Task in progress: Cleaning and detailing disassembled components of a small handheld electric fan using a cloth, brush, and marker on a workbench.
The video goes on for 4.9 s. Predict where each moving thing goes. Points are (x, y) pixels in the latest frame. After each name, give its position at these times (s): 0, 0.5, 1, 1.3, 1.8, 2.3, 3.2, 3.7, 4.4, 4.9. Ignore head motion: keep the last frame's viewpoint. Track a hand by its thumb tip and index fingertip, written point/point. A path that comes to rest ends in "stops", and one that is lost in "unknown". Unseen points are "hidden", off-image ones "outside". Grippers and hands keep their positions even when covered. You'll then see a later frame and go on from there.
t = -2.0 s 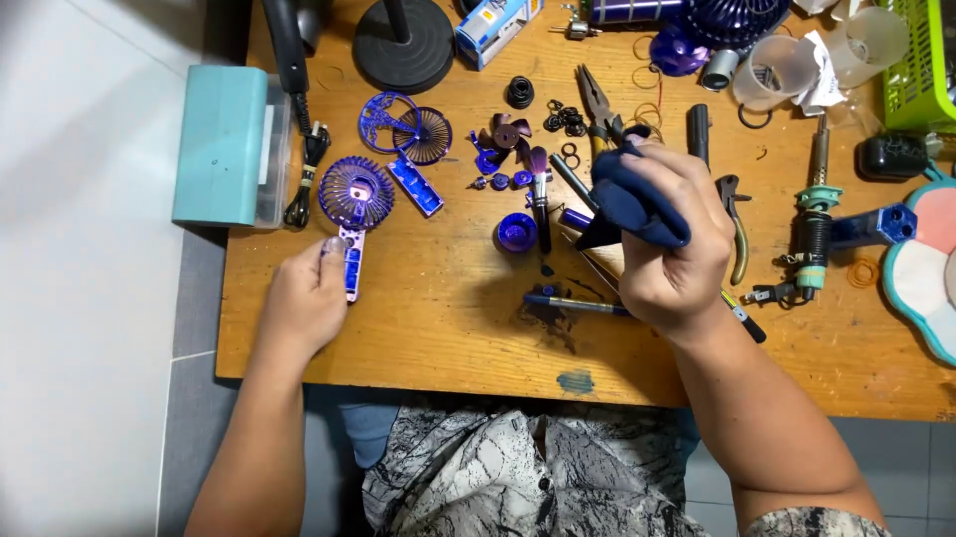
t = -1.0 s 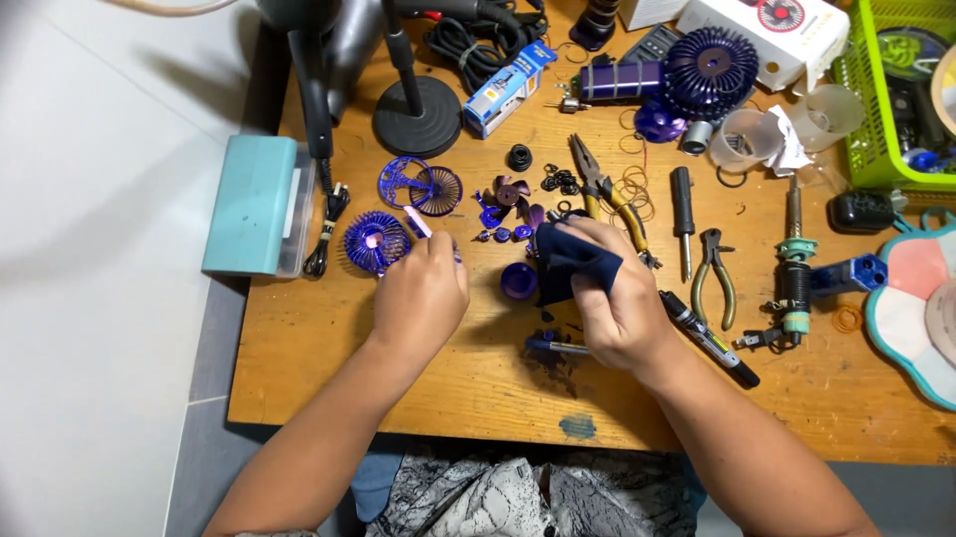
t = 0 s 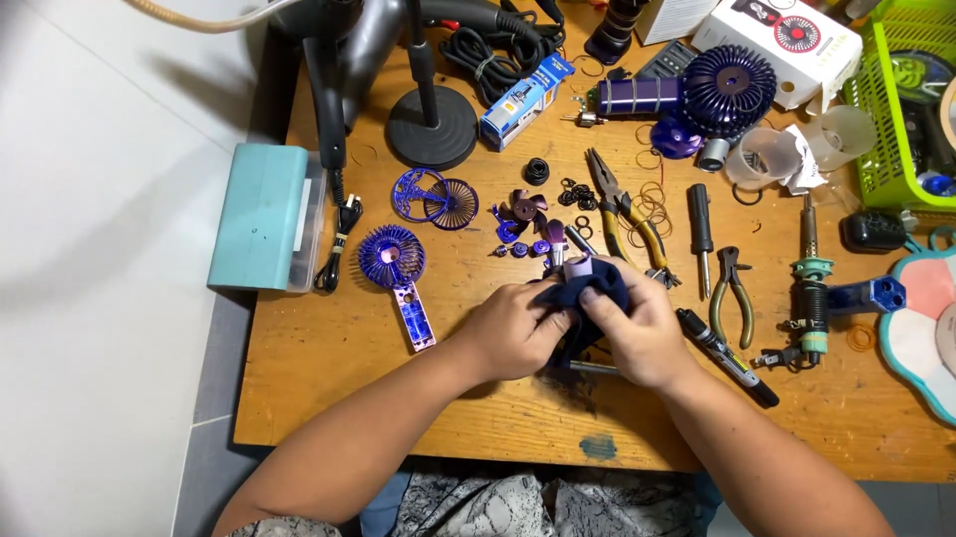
dark navy cloth: (583, 298) (581, 311) (588, 297) (593, 298) (587, 295) (603, 292) (595, 313) (589, 305) (589, 348) (587, 321)
lilac and blue fan handle cover: (577, 274) (589, 265) (563, 266) (565, 273) (566, 286) (570, 287) (579, 296) (572, 286) (566, 277) (579, 268)
left hand: (570, 313)/(569, 316) (572, 302)/(570, 306) (563, 300)/(570, 274) (575, 289)/(578, 262) (561, 272)/(580, 257) (576, 318)/(573, 246) (581, 341)/(578, 258) (574, 329)/(571, 240) (573, 332)/(579, 277) (571, 298)/(586, 245)
right hand: (577, 289)/(566, 277) (575, 297)/(576, 299) (593, 303)/(584, 286) (591, 302)/(575, 289) (594, 304)/(571, 278) (596, 286)/(584, 276) (598, 284)/(584, 277) (598, 297)/(580, 298) (596, 314)/(579, 316) (598, 288)/(594, 280)

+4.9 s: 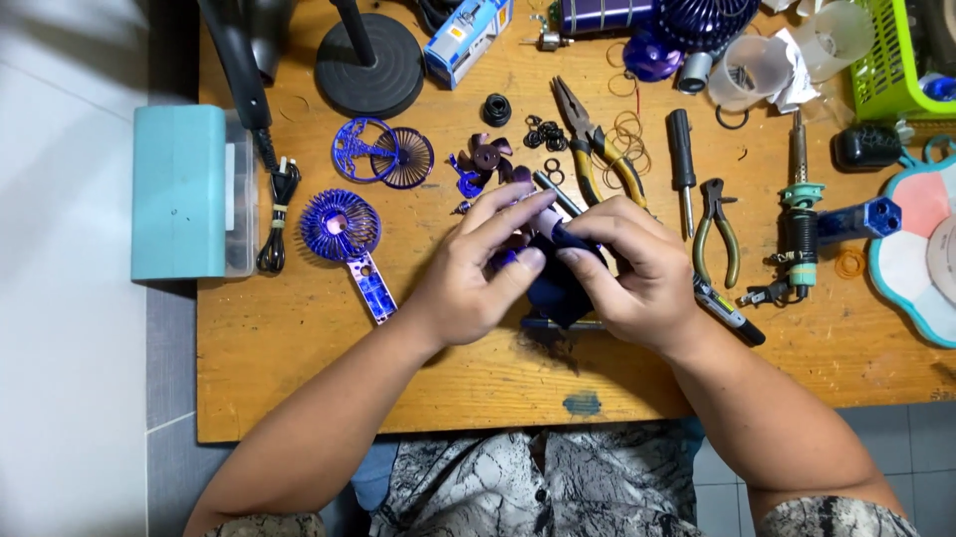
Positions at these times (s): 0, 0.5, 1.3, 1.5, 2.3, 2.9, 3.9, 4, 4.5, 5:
dark navy cloth: (559, 280) (561, 282) (565, 266) (551, 271) (538, 270) (561, 273) (568, 224) (565, 221) (559, 222) (607, 202)
lilac and blue fan handle cover: (544, 222) (526, 240) (542, 242) (535, 234) (515, 213) (504, 213) (541, 233) (537, 230) (531, 276) (564, 226)
left hand: (538, 256)/(551, 194) (537, 258)/(542, 233) (550, 250)/(565, 233) (543, 240)/(559, 230) (508, 221)/(536, 201) (493, 231)/(522, 213) (531, 242)/(559, 200) (528, 249)/(550, 205) (524, 255)/(535, 181) (535, 255)/(548, 226)
right hand: (568, 242)/(563, 233) (578, 243)/(563, 235) (582, 245)/(579, 226) (575, 248)/(568, 223) (558, 267)/(540, 261) (587, 248)/(570, 230) (562, 250)/(589, 224) (559, 249)/(584, 222) (564, 244)/(581, 207) (604, 207)/(628, 194)

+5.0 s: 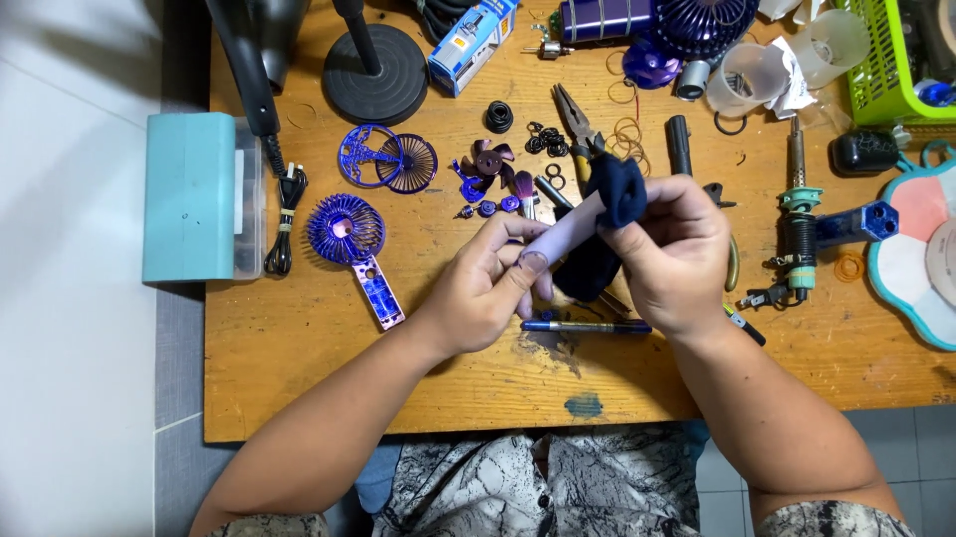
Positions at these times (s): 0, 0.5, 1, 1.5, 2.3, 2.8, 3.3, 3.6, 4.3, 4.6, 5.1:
dark navy cloth: (609, 209) (598, 189) (610, 187) (561, 217) (545, 224) (556, 248) (605, 191) (628, 182) (603, 190) (641, 182) (567, 232)
lilac and blue fan handle cover: (568, 233) (564, 230) (558, 220) (546, 268) (540, 214) (557, 222) (456, 249) (451, 261) hidden hidden hidden
round blue plastic cap: hidden hidden hidden hidden hidden hidden (512, 263) (512, 263) (528, 224) (535, 245) (543, 269)
left hand: (540, 260)/(552, 233) (546, 259)/(550, 243) (535, 252)/(539, 240) (550, 275)/(542, 265) (531, 261)/(526, 261) (559, 284)/(539, 219) (458, 254)/(456, 236) (447, 273)/(447, 230) (535, 260)/(525, 195) (551, 280)/(536, 221) (553, 304)/(539, 232)
right hand: (607, 214)/(630, 201) (573, 221)/(586, 200) (627, 210)/(640, 180) (592, 231)/(610, 181) (550, 251)/(533, 230) (558, 251)/(543, 236) (614, 213)/(605, 207) (676, 177)/(664, 156) (632, 213)/(633, 180) (697, 184)/(665, 191) (595, 249)/(592, 203)

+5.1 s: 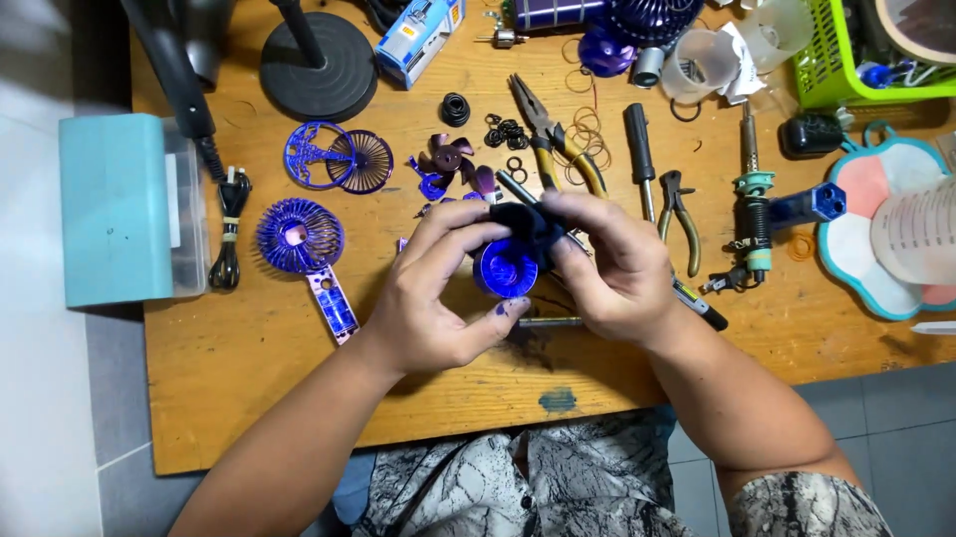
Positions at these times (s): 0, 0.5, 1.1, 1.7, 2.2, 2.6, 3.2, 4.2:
dark navy cloth: (529, 228) (584, 180) (508, 235) (524, 231) (524, 224) (529, 222) (523, 234) (526, 226)
round blue plastic cap: (506, 268) (490, 288) (481, 251) (494, 238) (497, 232) (502, 233) (497, 240) (499, 227)
left hand: (519, 304)/(500, 230) (491, 323)/(496, 253) (497, 277)/(491, 213) (507, 274)/(503, 192) (485, 249)/(490, 179) (497, 258)/(494, 197) (482, 241)/(490, 216) (500, 257)/(494, 196)
right hand: (558, 244)/(552, 197) (671, 175)/(673, 168) (531, 279)/(539, 237) (517, 269)/(523, 232) (526, 265)/(544, 224) (526, 258)/(544, 220) (523, 272)/(543, 227) (521, 259)/(536, 214)

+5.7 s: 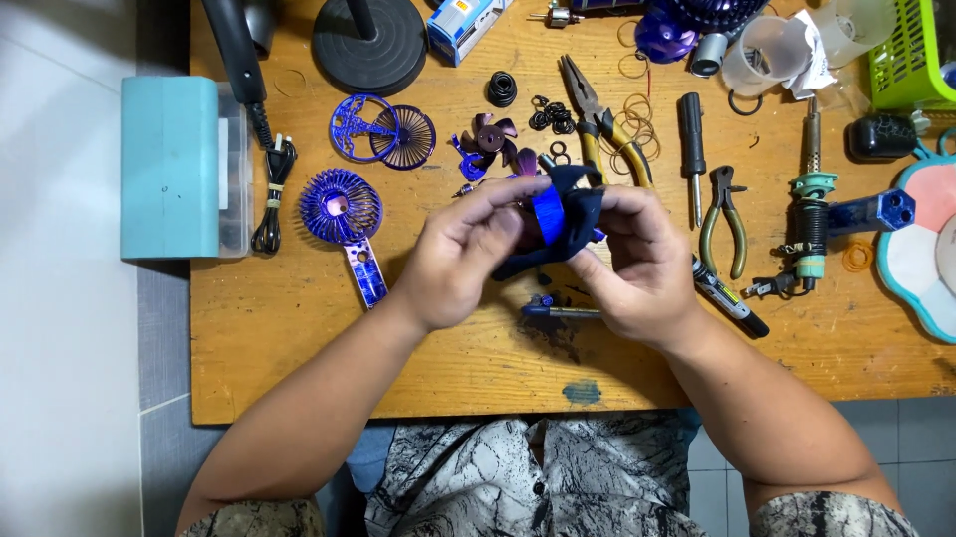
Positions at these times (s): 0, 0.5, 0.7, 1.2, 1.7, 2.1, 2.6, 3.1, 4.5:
left hand: (516, 211)/(543, 175) (516, 202)/(543, 174) (540, 240)/(541, 197) (535, 238)/(542, 190) (516, 196)/(549, 163) (512, 199)/(535, 168) (526, 220)/(541, 184) (536, 253)/(557, 231) (531, 227)/(546, 169)

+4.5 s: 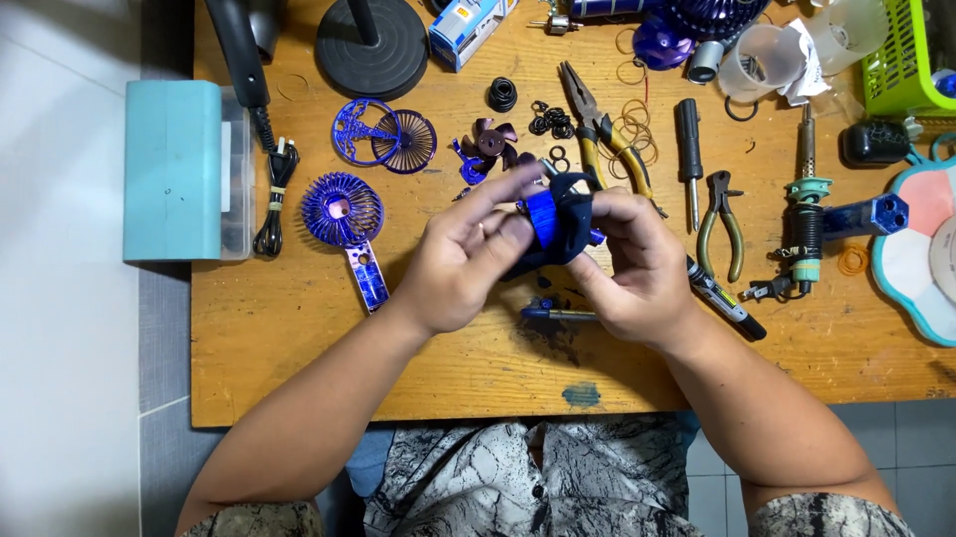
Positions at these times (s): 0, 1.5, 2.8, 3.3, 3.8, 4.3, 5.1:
left hand: (531, 229)/(546, 172) (527, 225)/(546, 182) (544, 244)/(538, 192) (536, 230)/(543, 177) (525, 227)/(531, 169) (526, 216)/(543, 189) (521, 216)/(540, 188)

